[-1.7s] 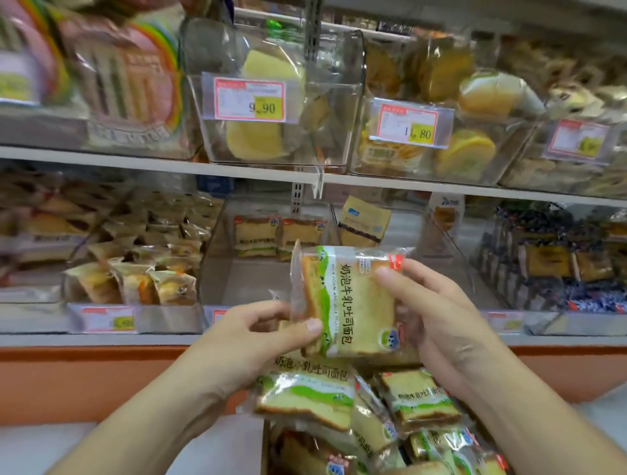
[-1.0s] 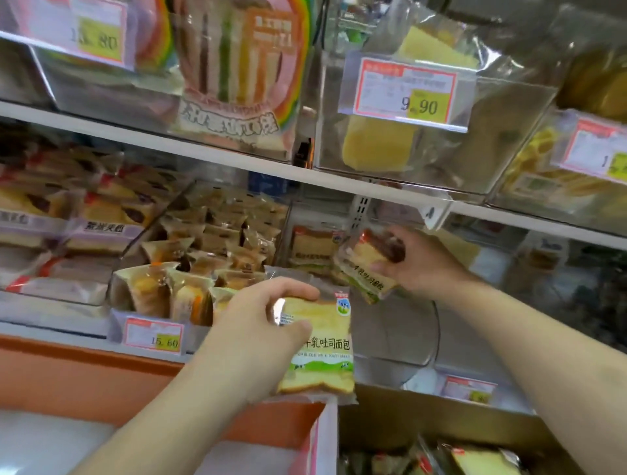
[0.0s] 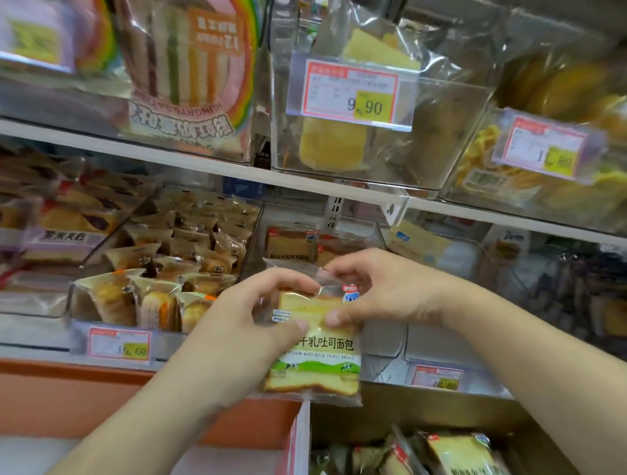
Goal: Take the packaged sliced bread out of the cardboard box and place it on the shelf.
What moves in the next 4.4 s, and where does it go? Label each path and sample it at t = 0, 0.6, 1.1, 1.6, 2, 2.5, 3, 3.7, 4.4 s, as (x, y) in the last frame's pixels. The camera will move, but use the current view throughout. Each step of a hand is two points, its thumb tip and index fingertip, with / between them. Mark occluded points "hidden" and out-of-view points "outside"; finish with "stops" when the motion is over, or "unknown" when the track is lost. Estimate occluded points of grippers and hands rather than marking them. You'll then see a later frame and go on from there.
packaged toast slice with green label: (315, 343) (286, 257) (285, 259) (293, 264) stops
waffle bread packet with orange stripe: hidden hidden hidden outside outside outside outside outside (493, 474)
left hand: (309, 323)/(320, 286) (247, 302)/(248, 251) (248, 294)/(253, 245) (320, 345)/(337, 297) outside outside outside (428, 455)/(426, 447) (430, 418)/(396, 418)
right hand: (326, 321)/(318, 295) (288, 252)/(295, 237) (286, 258)/(297, 228) (375, 331)/(376, 296) outside outside outside outside (520, 468)/(467, 424)

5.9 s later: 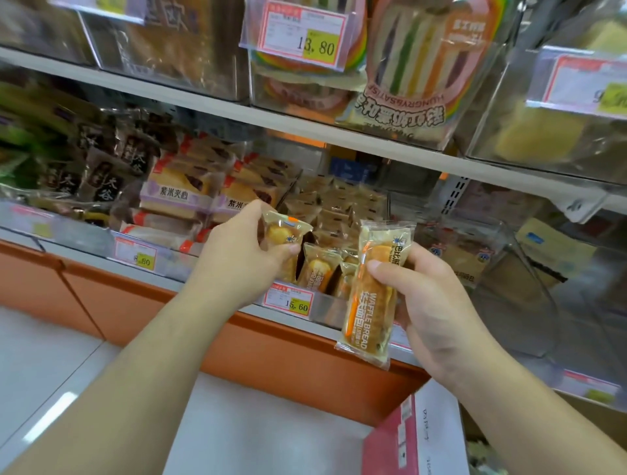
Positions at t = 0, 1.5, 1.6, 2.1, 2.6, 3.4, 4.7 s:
waffle bread packet with orange stripe: (375, 294) (415, 274) (417, 277) (423, 267) (415, 249) (325, 244) (307, 254)
left hand: (296, 242)/(280, 222) (368, 283)/(352, 244) (363, 283)/(351, 246) (361, 286)/(355, 255) (311, 256)/(327, 220) (318, 258)/(326, 224) (309, 255)/(313, 216)
right hand: (373, 262)/(366, 246) (417, 256)/(419, 239) (420, 256)/(423, 239) (428, 246)/(431, 229) (421, 232)/(429, 216) (316, 251)/(318, 219) (333, 252)/(329, 239)

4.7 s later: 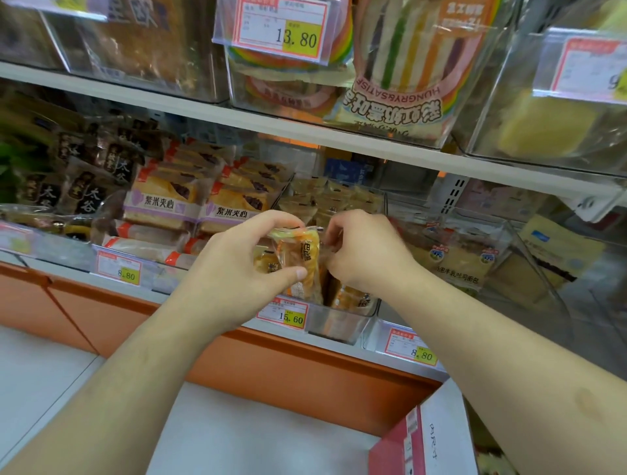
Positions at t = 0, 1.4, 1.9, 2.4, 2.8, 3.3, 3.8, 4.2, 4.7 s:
waffle bread packet with orange stripe: (298, 264) (313, 273) (316, 279) (314, 280) (320, 286) (309, 278) (315, 275) (315, 283) (313, 283)
left hand: (301, 266)/(303, 223) (315, 279)/(315, 235) (307, 268)/(314, 248) (315, 267)/(317, 247) (323, 264)/(337, 243) (309, 262)/(319, 236) (312, 254)/(320, 246) (310, 272)/(316, 269) (337, 246)/(338, 235)
right hand: (328, 260)/(322, 246) (309, 276)/(318, 254) (315, 272)/(319, 262) (338, 279)/(334, 235) (353, 281)/(358, 274) (325, 242)/(331, 243) (331, 226)/(322, 227) (321, 244)/(312, 243) (348, 269)/(348, 237)

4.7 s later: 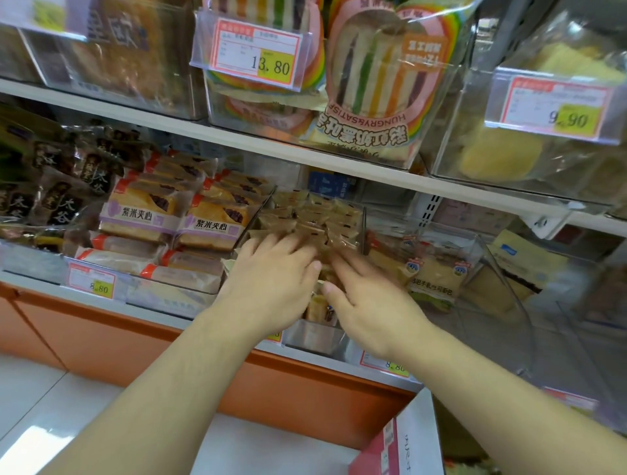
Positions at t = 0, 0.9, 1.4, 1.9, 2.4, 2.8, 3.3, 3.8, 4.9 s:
packaged toast slice with green label: hidden outside outside outside outside (460, 286) (402, 284) (393, 284) (398, 289)
packaged toast slice with green label: hidden outside outside outside outside (553, 308) (449, 287) (444, 287) (437, 283)
left hand: (314, 260)/(317, 249) (514, 417)/(514, 389) outside outside outside (454, 273)/(454, 246) (403, 267)/(411, 260) (396, 269)/(404, 258) (512, 373)/(482, 325)
right hand: (325, 282)/(326, 250) (598, 474)/(574, 447) outside outside outside (566, 315)/(587, 295) (468, 288)/(455, 272) (462, 285)/(453, 267) outside

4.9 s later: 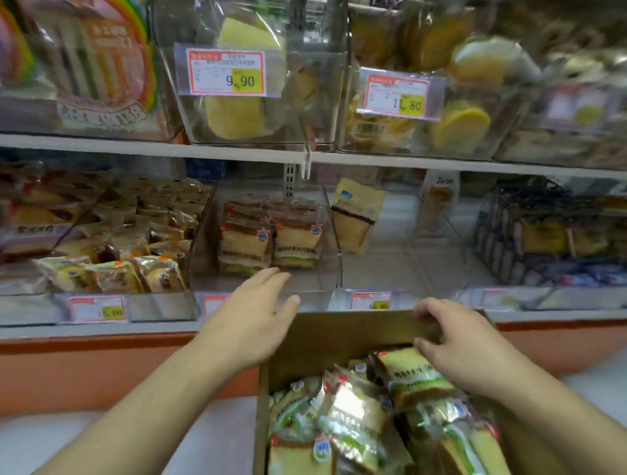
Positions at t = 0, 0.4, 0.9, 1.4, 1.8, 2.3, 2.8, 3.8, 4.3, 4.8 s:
packaged toast slice with green label: (411, 373) (403, 372) (404, 384) (415, 385) (376, 336) (307, 252) (295, 254) (296, 257) (300, 265) (300, 265)
left hand: (298, 291)/(289, 262) (353, 401)/(349, 363) (351, 395)/(349, 361) (342, 393)/(335, 370) (375, 351)/(350, 332) (294, 256)/(289, 229) (255, 268)/(261, 248) (280, 271)/(281, 246) (323, 339)/(336, 314) (322, 375)/(329, 346)
right hand: (413, 341)/(412, 320) (422, 374)/(447, 367) (424, 408)/(436, 391) (437, 394)/(436, 372) (411, 365)/(396, 320) (305, 254)/(307, 216) (299, 249)/(299, 236) (313, 254)/(305, 225) (368, 394)/(372, 365) (352, 424)/(368, 400)

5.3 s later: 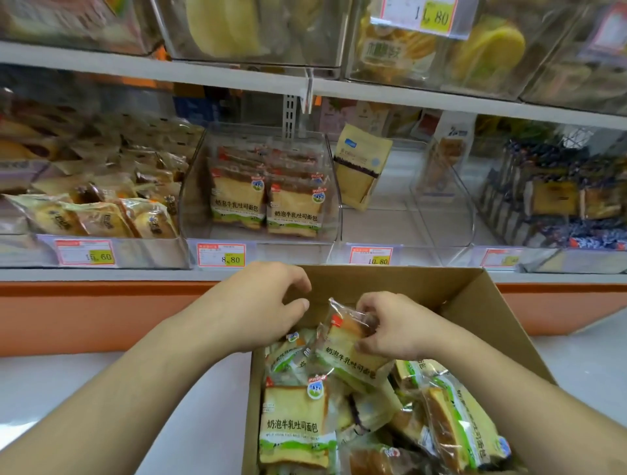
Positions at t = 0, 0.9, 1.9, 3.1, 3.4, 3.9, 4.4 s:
packaged toast slice with green label: (353, 351) (281, 203) (276, 216) stops
packaged toast slice with green label: (297, 423) (297, 423) (297, 423) (316, 246) (240, 176) (225, 186) (245, 214)
left hand: (309, 295)/(312, 282) (256, 209)/(237, 153) (271, 220)/(252, 157) (194, 225)/(198, 214) (162, 207)/(172, 195) (184, 208)/(198, 203) (207, 206)/(223, 193)
right hand: (354, 348)/(364, 329) (290, 199)/(278, 169) (326, 285)/(322, 270) (330, 263)/(330, 229) (246, 171)/(253, 141) (229, 184)/(219, 157) (245, 208)/(235, 164)

